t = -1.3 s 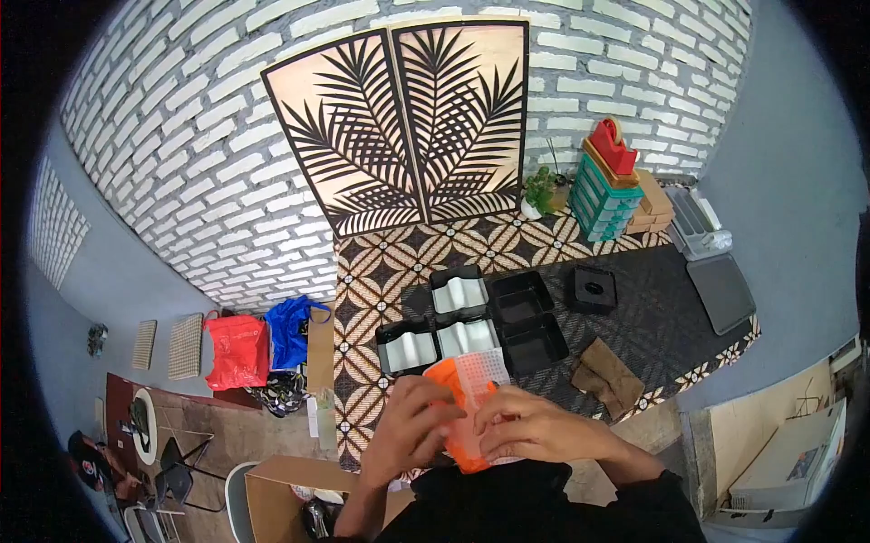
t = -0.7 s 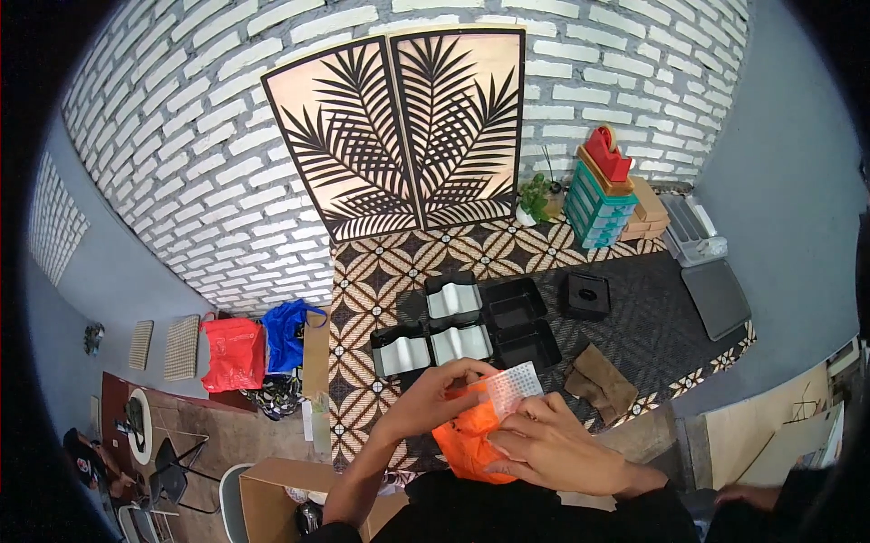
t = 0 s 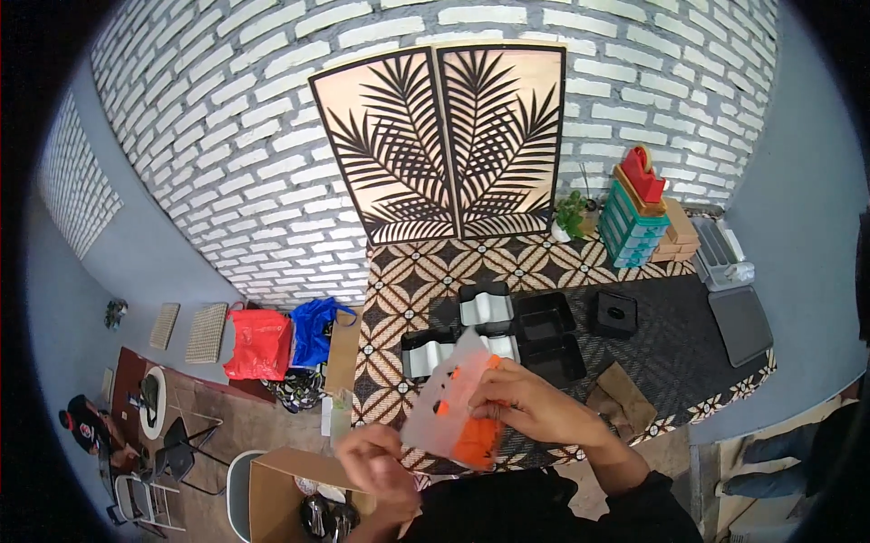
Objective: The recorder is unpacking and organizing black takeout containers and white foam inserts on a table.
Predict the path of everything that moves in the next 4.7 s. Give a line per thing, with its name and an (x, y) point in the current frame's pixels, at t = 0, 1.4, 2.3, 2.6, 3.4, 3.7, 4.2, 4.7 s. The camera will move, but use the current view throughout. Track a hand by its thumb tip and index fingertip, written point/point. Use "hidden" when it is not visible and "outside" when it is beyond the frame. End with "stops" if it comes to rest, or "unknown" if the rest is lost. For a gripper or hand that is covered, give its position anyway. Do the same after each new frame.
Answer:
orange plastic package with translucent top: (462, 407) (491, 425) (487, 427) (486, 428) (483, 427) (478, 430) (491, 437) (487, 448)
left hand: (391, 446)/(377, 423) (482, 436)/(474, 420) (474, 412)/(468, 422) (438, 388)/(454, 404) (470, 478)/(479, 470) (458, 476)/(465, 472) (490, 468)/(489, 447) (462, 404)/(457, 412)
right hand: (481, 412)/(477, 404) (489, 419)/(496, 419) (476, 416)/(487, 422) (504, 383)/(506, 394) (508, 482)/(497, 467) (516, 485)/(503, 473) (491, 419)/(482, 398) (491, 415)/(488, 397)

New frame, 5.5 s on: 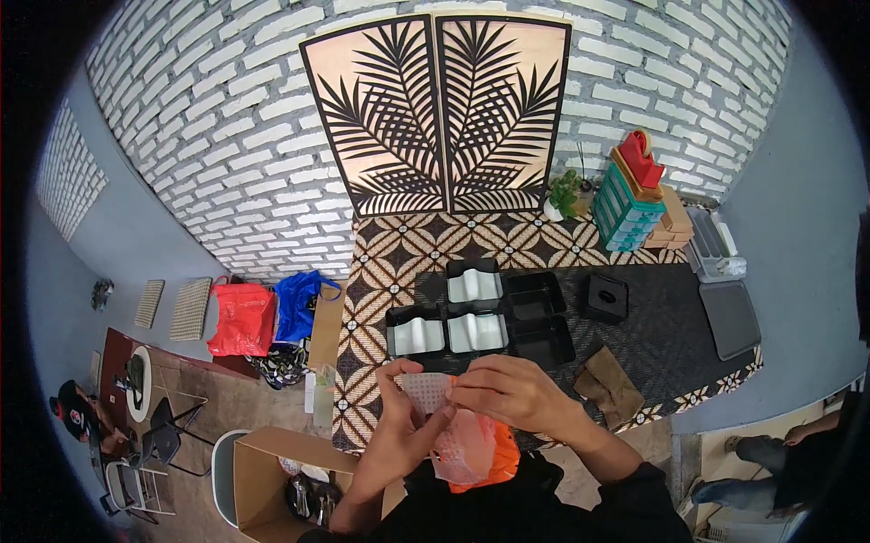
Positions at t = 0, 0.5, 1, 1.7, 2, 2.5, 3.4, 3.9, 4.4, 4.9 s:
left hand: (448, 408)/(417, 372) (451, 392)/(421, 356) (460, 406)/(441, 359) (452, 393)/(436, 379) (456, 388)/(436, 386) (457, 401)/(433, 382) (460, 394)/(443, 369) (452, 388)/(442, 381) (454, 386)/(438, 381) (461, 391)/(444, 378)
right hand: (473, 407)/(461, 396) (474, 397)/(462, 387) (471, 403)/(463, 391) (459, 394)/(467, 382) (464, 385)/(471, 376) (470, 396)/(473, 376) (470, 391)/(471, 381) (466, 389)/(473, 376) (470, 380)/(472, 362) (479, 394)/(472, 378)

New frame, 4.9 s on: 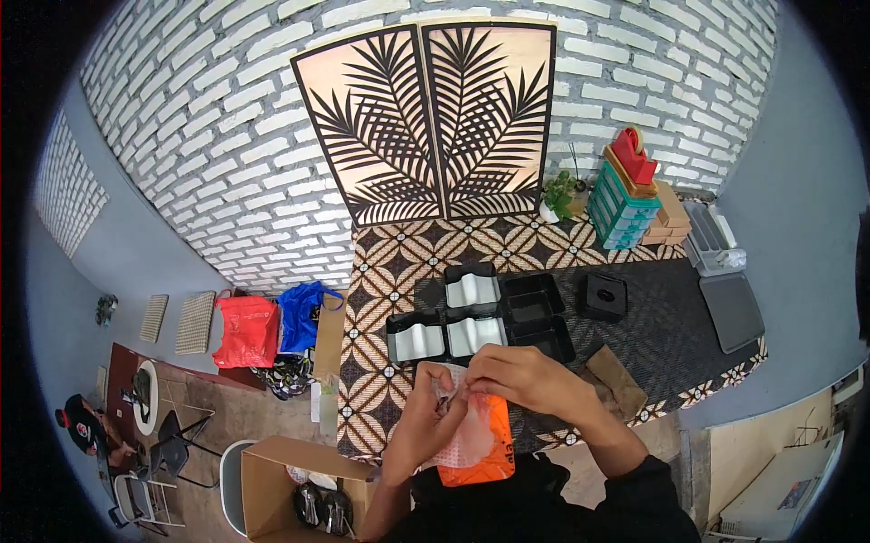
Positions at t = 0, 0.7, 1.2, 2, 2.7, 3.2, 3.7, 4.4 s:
orange plastic package with translucent top: (472, 432) (490, 428) (475, 435) (489, 425) (475, 418) (470, 423) (469, 418) (476, 418)
left hand: (459, 393)/(443, 382) (466, 378)/(447, 389) (465, 395)/(450, 364) (450, 378)/(439, 373) (464, 373)/(458, 360) (456, 369)/(457, 372) (448, 363)/(451, 368) (454, 358)/(458, 365)
right hand: (476, 396)/(469, 380) (479, 385)/(477, 373) (476, 394)/(477, 376) (466, 376)/(487, 372) (478, 370)/(477, 355) (468, 368)/(464, 376) stops

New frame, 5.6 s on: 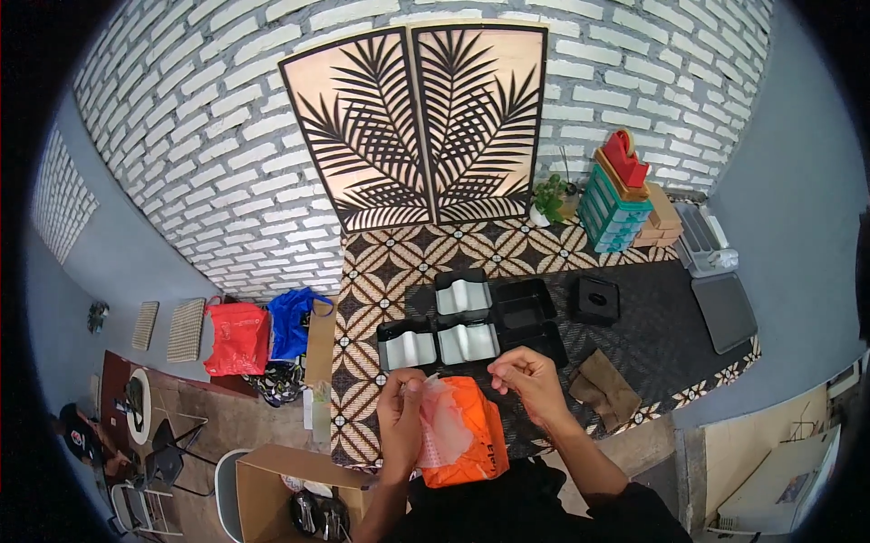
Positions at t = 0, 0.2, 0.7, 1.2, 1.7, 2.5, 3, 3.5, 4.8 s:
orange plastic package with translucent top: (459, 430) (465, 434) (477, 436) (469, 445) (459, 450) (453, 445) outside outside (368, 452)
left hand: (417, 381)/(427, 386) (417, 388)/(425, 389) (444, 392)/(441, 391) (447, 410)/(438, 395) (427, 411)/(429, 395) (399, 457)/(392, 428) outside outside (317, 428)/(300, 393)
right hand: (498, 367)/(495, 367) (516, 375)/(517, 376) (536, 391)/(538, 389) (471, 411)/(471, 384) (462, 400)/(462, 391) (518, 417)/(518, 412) (413, 472)/(413, 468) (369, 494)/(366, 491) (419, 483)/(413, 473)

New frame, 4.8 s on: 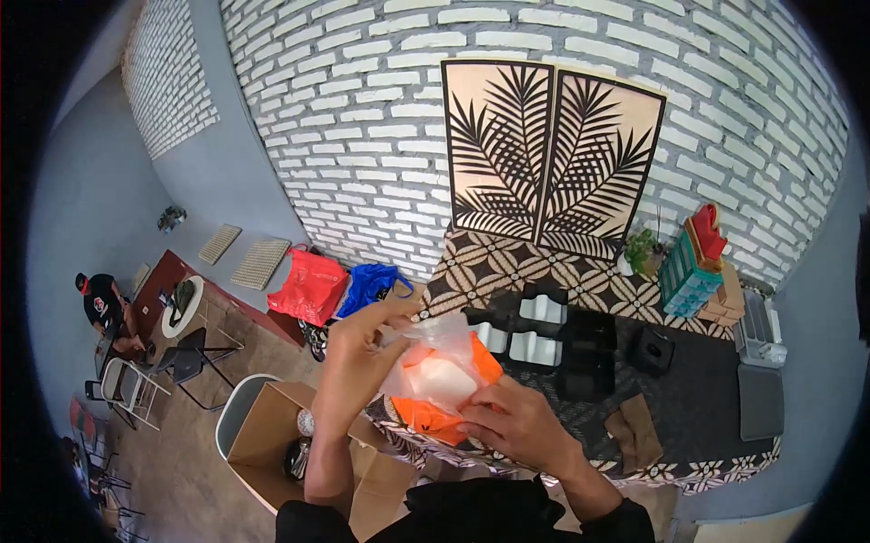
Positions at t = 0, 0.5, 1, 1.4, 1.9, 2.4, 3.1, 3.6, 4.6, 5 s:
orange plastic package with translucent top: (442, 380) (463, 372) (463, 369) (462, 357) (455, 363) (466, 370) (471, 371) (453, 373) (515, 392) (506, 381)
left hand: (408, 343)/(412, 306) (441, 369)/(424, 345) (421, 343)/(423, 341) (413, 326)/(420, 325) (438, 395)/(415, 334) (469, 414)/(430, 344) (471, 419)/(431, 350) (449, 424)/(405, 360) (492, 437)/(481, 379) (487, 426)/(476, 368)
right hand: (467, 429)/(468, 416) (480, 410)/(478, 397) (459, 402)/(458, 389) (441, 391)/(435, 379) (480, 364)/(468, 336) (487, 383)/(474, 361) (485, 388)/(476, 366) (454, 396)/(446, 372) (527, 418)/(523, 398) (523, 412)/(516, 397)

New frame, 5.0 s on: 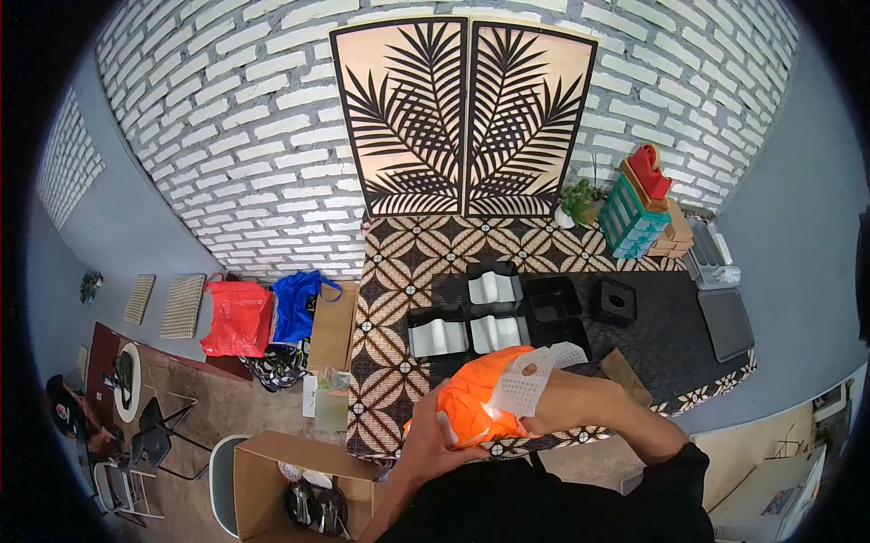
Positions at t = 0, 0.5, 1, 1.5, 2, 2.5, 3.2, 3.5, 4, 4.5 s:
orange plastic package with translucent top: (489, 395) (481, 397) (464, 405) (471, 395) (463, 391) (445, 400) (437, 411) (442, 409) (436, 417) (439, 416)
left hand: (485, 445)/(451, 388) (462, 411)/(455, 395) (426, 388)/(425, 392) (434, 392)/(431, 403) (406, 378)/(412, 387) (394, 372)/(398, 390) (477, 375)/(465, 368) (463, 360)/(456, 356) (468, 394)/(470, 371) (466, 380)/(470, 366)
right hand: (520, 423)/(508, 410) (494, 423)/(477, 411) (479, 436)/(450, 402) (439, 443)/(441, 422) (428, 436)/(431, 425) (446, 425)/(453, 406) (480, 392)/(492, 366) (476, 394)/(486, 390) (472, 395)/(481, 383) (471, 387)/(478, 383)

